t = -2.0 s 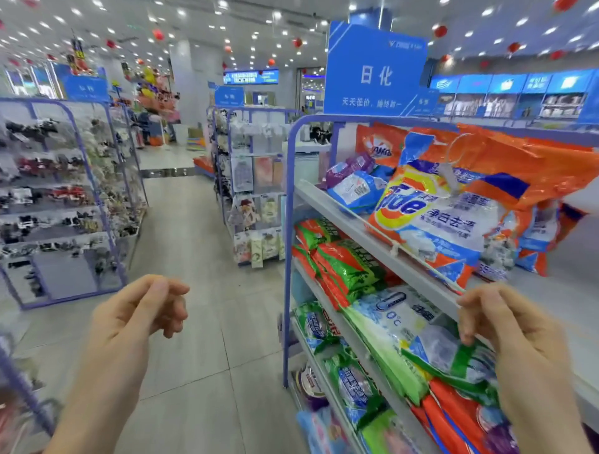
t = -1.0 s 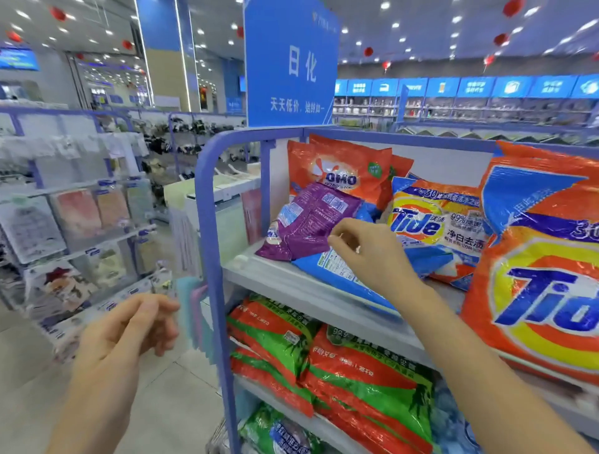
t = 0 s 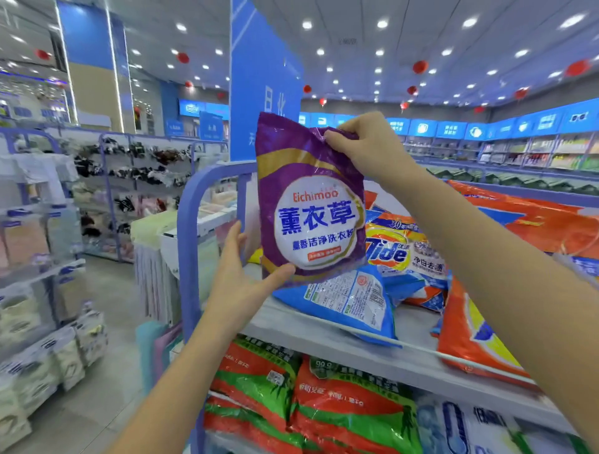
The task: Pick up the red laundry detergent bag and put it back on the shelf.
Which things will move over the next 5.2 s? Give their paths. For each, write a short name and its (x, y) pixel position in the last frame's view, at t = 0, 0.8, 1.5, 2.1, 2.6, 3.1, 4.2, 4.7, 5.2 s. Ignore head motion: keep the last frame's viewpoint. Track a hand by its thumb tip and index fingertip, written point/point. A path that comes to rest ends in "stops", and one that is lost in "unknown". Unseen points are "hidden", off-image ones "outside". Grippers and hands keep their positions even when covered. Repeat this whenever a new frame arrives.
purple lavender detergent bag: (312, 201) outside outside hidden hidden hidden outside outside outside
left hand: (297, 265)/(254, 222) (556, 377)/(539, 363) outside unknown
right hand: (326, 134)/(345, 163) outside unknown

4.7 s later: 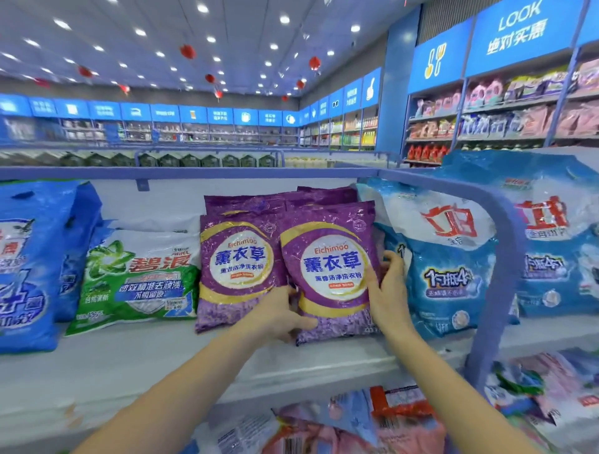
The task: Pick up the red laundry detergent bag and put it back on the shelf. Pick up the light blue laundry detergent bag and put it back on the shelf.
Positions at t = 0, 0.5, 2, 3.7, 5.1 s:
left hand: (317, 325)/(304, 300) (318, 315)/(297, 285) unknown
right hand: (366, 263)/(377, 253) (332, 297)/(333, 261) unknown

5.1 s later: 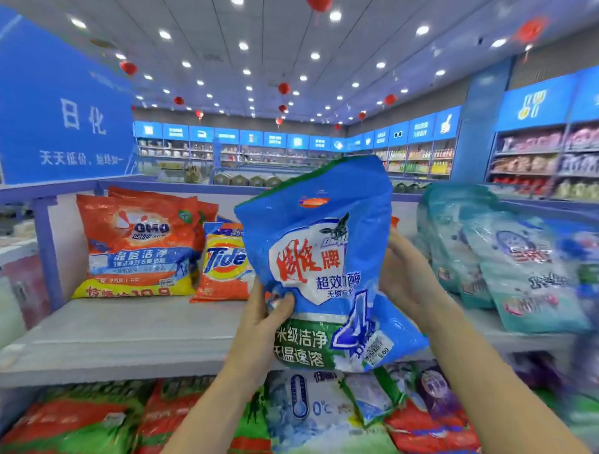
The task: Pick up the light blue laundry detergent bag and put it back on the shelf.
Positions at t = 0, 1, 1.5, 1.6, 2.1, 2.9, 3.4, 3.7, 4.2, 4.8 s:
blue Diao detergent bag: (326, 267) outside outside outside outside outside (542, 257) (516, 262) (508, 265) (497, 270)
left hand: (302, 302)/(284, 266) outside outside outside outside outside (580, 276)/(567, 274) (549, 270)/(537, 273) (542, 266)/(509, 265) outside
right hand: (364, 234)/(350, 219) outside outside outside outside outside outside/(594, 261) (582, 253)/(562, 262) (590, 252)/(580, 255) outside

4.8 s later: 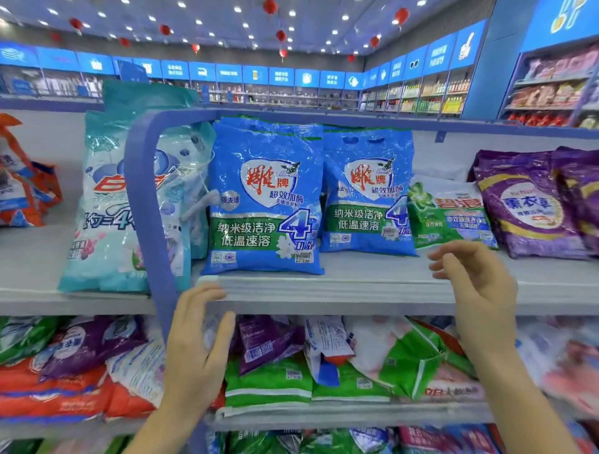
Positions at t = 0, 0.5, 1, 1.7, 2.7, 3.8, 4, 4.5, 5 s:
purple lavender detergent bag: (267, 342) (267, 342) (265, 338) (266, 337) (362, 357) (443, 300) (458, 253) (533, 222) (582, 180)
left hand: (232, 306)/(230, 288) (252, 349)/(248, 338) (261, 367)/(250, 326) (267, 339)/(263, 333) (327, 335)/(338, 346) (397, 252)/(391, 228) (444, 204)/(421, 181) (589, 184)/(564, 142) outside/(574, 49)
right hand: (441, 254)/(439, 251) (363, 365)/(359, 361) (289, 358)/(289, 333) (273, 354)/(288, 331) (387, 276)/(400, 307) (579, 323)/(548, 342) outside (569, 199)/(571, 183) (588, 153)/(593, 152)

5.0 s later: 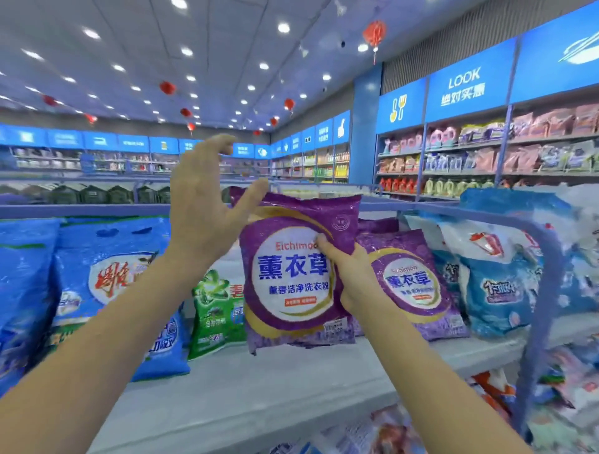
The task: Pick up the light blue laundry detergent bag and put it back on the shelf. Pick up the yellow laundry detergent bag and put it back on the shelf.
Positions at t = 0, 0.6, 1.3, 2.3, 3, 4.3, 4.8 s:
purple lavender detergent bag: (298, 271) (273, 280) (312, 281) (346, 291) (347, 295) hidden hidden
left hand: (264, 182)/(237, 149) (254, 288)/(253, 285) (296, 346)/(291, 329) (329, 327)/(323, 317) (330, 321)/(298, 291) (583, 323)/outside outside
right hand: (313, 238)/(314, 239) (298, 215)/(312, 191) (290, 221)/(304, 226) (348, 291)/(336, 266) (377, 326)/(365, 282) outside outside

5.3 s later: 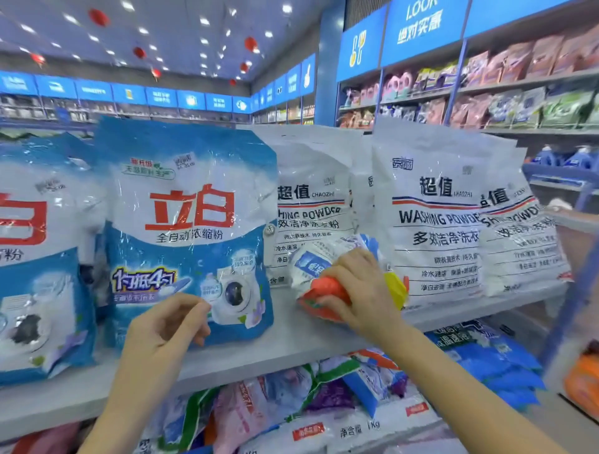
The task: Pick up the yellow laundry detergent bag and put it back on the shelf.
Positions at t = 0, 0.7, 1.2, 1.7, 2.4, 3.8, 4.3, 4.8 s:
red OMO detergent bag: (342, 276) (353, 245) (306, 274) (321, 261) (332, 254) (262, 268) outside hidden
left hand: (203, 307)/(212, 310) (306, 272)/(303, 266) (246, 225)/(262, 250) (287, 247)/(264, 236) (327, 295)/(283, 272) (243, 333)/(206, 305) unknown
right hand: (314, 283)/(324, 277) (395, 125)/(375, 152) (360, 169)/(367, 139) (279, 167)/(299, 175) (320, 132)/(320, 126) (332, 228)/(301, 234) outside unknown

